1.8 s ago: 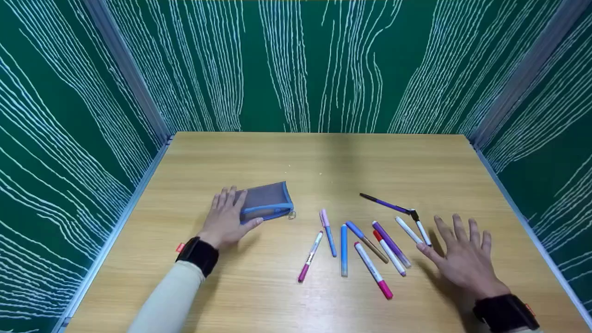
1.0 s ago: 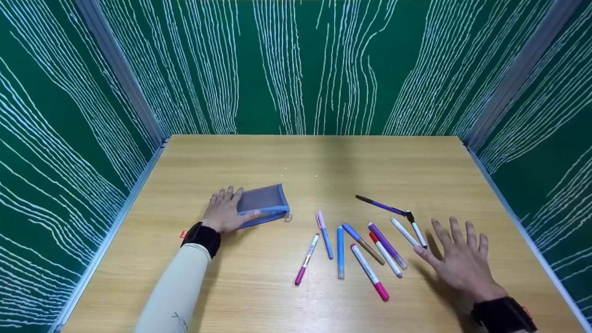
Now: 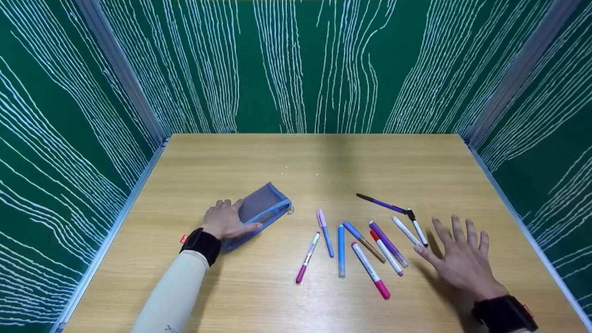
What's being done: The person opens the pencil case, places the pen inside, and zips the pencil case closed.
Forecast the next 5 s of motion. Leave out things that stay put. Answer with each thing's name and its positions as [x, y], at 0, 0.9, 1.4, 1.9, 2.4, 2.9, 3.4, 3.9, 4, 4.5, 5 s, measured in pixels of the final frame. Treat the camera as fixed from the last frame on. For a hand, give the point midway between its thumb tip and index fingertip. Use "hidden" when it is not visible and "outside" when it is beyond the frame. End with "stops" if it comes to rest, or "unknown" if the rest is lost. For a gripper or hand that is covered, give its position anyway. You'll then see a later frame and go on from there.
blue mesh pencil case: [254, 215] [269, 240] [271, 250] stops
left hand: [262, 211] [280, 236] [284, 244] [288, 237] [286, 235] [281, 234] [281, 237] stops
right hand: [438, 230] [435, 231] [434, 231] [432, 231] [432, 232] [430, 231] [419, 230] [396, 233] [391, 233] [361, 240] [345, 249]

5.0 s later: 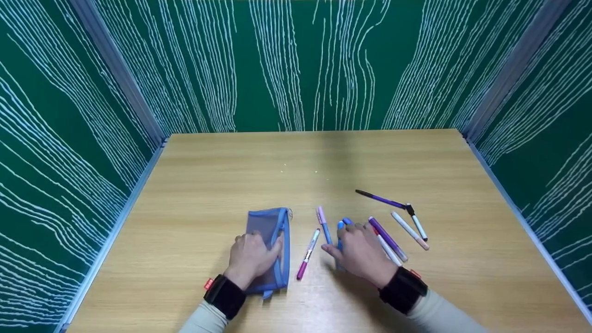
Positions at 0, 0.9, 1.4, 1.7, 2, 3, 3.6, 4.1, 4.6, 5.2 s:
slim white pen with magenta cap: [308, 253] [308, 253] [308, 253] [308, 259] [313, 254] [300, 241] [289, 248] [280, 248] hidden hidden
right hand: [345, 245] [323, 244] [319, 249] [322, 250] [324, 251] [312, 246] [298, 248] [285, 248] stops

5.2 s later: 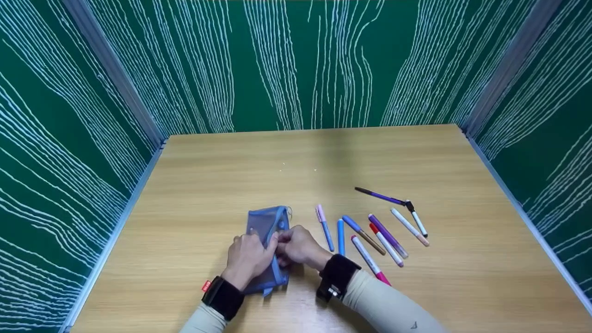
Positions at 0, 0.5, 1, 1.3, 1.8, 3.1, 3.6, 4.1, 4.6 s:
blue pen with lilac cap: [326, 228] [326, 228] [326, 228] [326, 228] [326, 228] [324, 225] [322, 226] [307, 233] [287, 243]
right hand: [284, 246] [294, 240] [309, 232] [317, 227] [334, 226] [339, 229] [338, 227] [320, 239] [298, 248]

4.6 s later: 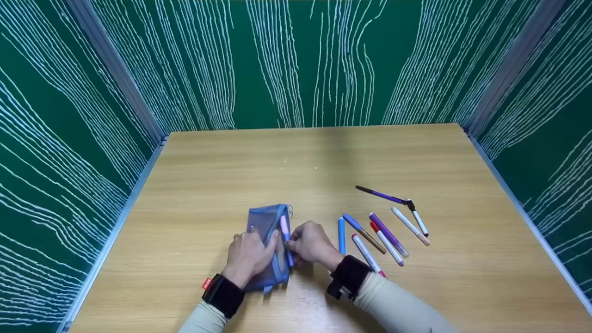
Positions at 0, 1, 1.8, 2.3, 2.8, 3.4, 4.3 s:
blue pen with lilac cap: [288, 241] [264, 235] [258, 227] stops
right hand: [299, 246] [285, 251] [286, 243] [298, 237] [311, 236] [329, 237] [352, 237]

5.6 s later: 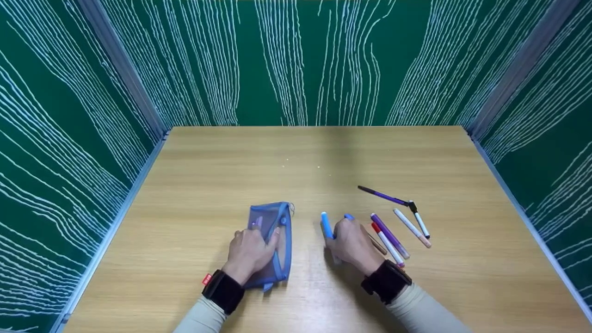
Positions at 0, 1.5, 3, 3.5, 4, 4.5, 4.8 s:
light blue marker: [330, 238] [272, 235] [264, 228] stops
right hand: [342, 241] [290, 243] [287, 237] [299, 233] [316, 231] [336, 231] [349, 236]

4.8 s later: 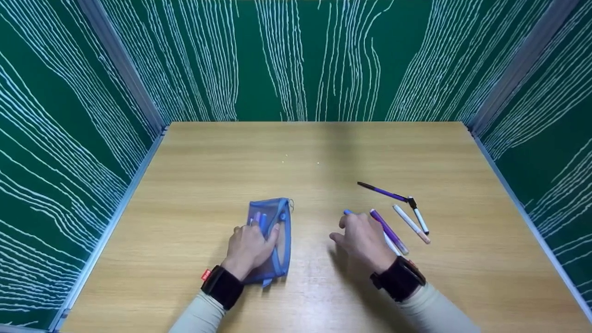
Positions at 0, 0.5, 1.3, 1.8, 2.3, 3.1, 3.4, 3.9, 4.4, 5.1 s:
thick white marker with pink cap: [369, 255] [369, 255] [370, 257] [352, 245] [328, 240] [298, 238] [289, 238] [280, 239] [270, 232] [268, 229]
right hand: [348, 232] [378, 244] [383, 249] [365, 244] [338, 238] [307, 235] [298, 235] [288, 238] [287, 237] [286, 233]

